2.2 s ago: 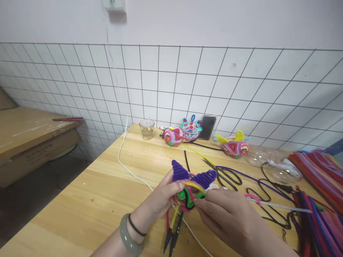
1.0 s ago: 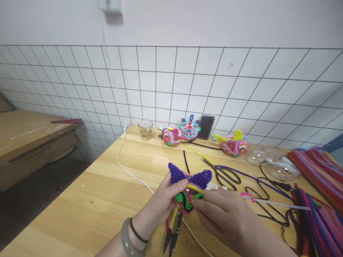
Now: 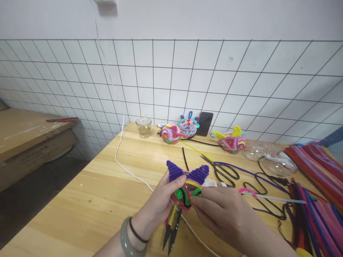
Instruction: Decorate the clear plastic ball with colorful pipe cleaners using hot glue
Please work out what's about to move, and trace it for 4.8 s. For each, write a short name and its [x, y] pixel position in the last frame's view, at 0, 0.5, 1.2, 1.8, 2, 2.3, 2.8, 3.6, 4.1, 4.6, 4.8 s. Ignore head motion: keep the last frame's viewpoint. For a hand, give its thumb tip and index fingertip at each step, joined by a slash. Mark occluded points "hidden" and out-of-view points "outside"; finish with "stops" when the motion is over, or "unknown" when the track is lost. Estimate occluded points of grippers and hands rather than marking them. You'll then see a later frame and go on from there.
right hand: [198, 203]/[190, 206] [198, 202]/[195, 211] [196, 203]/[200, 216] [196, 203]/[201, 217] [196, 202]/[200, 217] [195, 203]/[199, 216] stops

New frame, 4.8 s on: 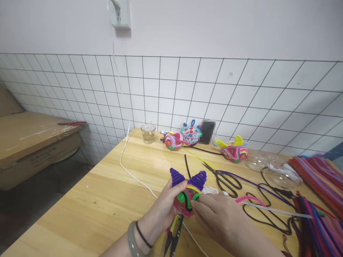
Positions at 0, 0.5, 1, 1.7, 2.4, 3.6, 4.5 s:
decorated plastic ball with purple ears: [186, 196] [186, 196] [186, 196] [189, 193] [188, 193] [185, 186] [185, 190]
long pink pipe cleaner: [243, 199] [243, 199] [244, 198] [248, 196] [248, 196] [239, 185] [233, 143]
left hand: [188, 181]/[192, 178] [187, 181]/[191, 178] [186, 180]/[190, 179] [190, 188]/[191, 180] [196, 193]/[191, 180] [189, 184]/[188, 178] [188, 183]/[190, 178]
right hand: [197, 206]/[199, 220] [197, 205]/[199, 219] [196, 204]/[199, 217] [201, 203]/[198, 211] [200, 203]/[195, 207] [206, 218]/[194, 215] [195, 171]/[195, 188]

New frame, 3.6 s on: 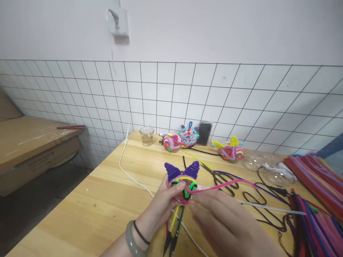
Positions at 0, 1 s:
long pink pipe cleaner: [232, 183] [226, 143]
right hand: [202, 215]/[191, 213] [191, 170]/[192, 187]

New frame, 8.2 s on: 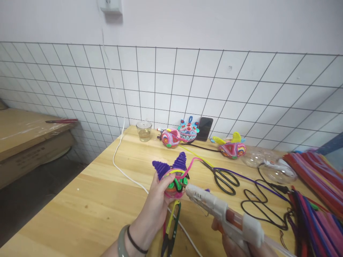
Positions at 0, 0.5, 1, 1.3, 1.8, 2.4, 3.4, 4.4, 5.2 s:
decorated plastic ball with purple ears: [175, 181] [174, 181] [166, 175] [161, 172] [177, 182] [183, 191] [186, 198] [188, 197] [190, 200]
long pink pipe cleaner: [193, 161] [193, 160] [180, 155] [176, 146] [202, 163] [254, 202] [249, 203] [259, 214] [265, 211]
white hot glue gun: hidden hidden [238, 194] [224, 200] [232, 229] hidden hidden hidden hidden
left hand: [176, 174]/[173, 168] [176, 174]/[174, 168] [164, 167]/[165, 165] [159, 163]/[159, 161] [178, 175]/[175, 166] [186, 183]/[183, 175] [190, 188]/[190, 183] [195, 203]/[192, 182] [195, 205]/[194, 184]

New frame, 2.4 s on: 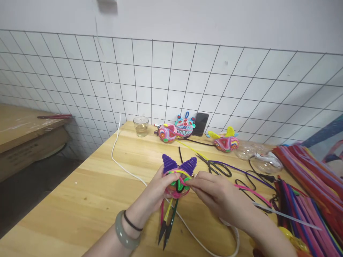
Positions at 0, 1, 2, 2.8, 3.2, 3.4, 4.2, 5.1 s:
decorated plastic ball with purple ears: [178, 181] [181, 187] [184, 186] [185, 188] stops
long pink pipe cleaner: [242, 187] [238, 189] [246, 197] [252, 194] [249, 194] [250, 194] [244, 189] [255, 199]
left hand: [181, 174]/[179, 167] [185, 178]/[185, 174] [190, 191]/[187, 173] [190, 193]/[189, 175] [191, 193]/[191, 176] [191, 193]/[190, 176] [190, 194]/[192, 178] [197, 198]/[195, 175]
right hand: [195, 187]/[184, 187] [195, 195]/[188, 202] [195, 194]/[191, 200] [198, 194]/[193, 202] [198, 193]/[191, 201] [199, 192]/[192, 202] [196, 190]/[191, 196] [199, 192]/[198, 200]

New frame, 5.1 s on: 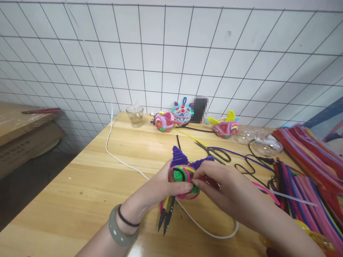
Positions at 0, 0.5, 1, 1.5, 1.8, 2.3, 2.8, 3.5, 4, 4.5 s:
decorated plastic ball with purple ears: [184, 178] [184, 178] [185, 179] [184, 179] [183, 177] [174, 165] [177, 167] [168, 160] [162, 157] [156, 153]
long pink pipe cleaner: [258, 185] [259, 190] [270, 190] [262, 185] [269, 181] [211, 133] [211, 145] [283, 163] [136, 188] [111, 106]
white hot glue gun: hidden hidden hidden hidden hidden [222, 198] [222, 198] [222, 198] [222, 198] [217, 177]
left hand: [196, 187]/[193, 163] [194, 191]/[192, 165] [193, 189]/[189, 164] [195, 185]/[188, 164] [193, 183]/[187, 161] [179, 166]/[179, 156] [183, 174]/[178, 152] [174, 163]/[170, 147] unknown
right hand: [198, 181]/[197, 188] [195, 181]/[194, 188] [198, 177]/[198, 186] [200, 181]/[196, 186] [204, 178]/[199, 181] [202, 169]/[195, 170] [198, 158]/[197, 170] [185, 154]/[183, 166] [129, 176]/[126, 181] [221, 195]/[222, 209]

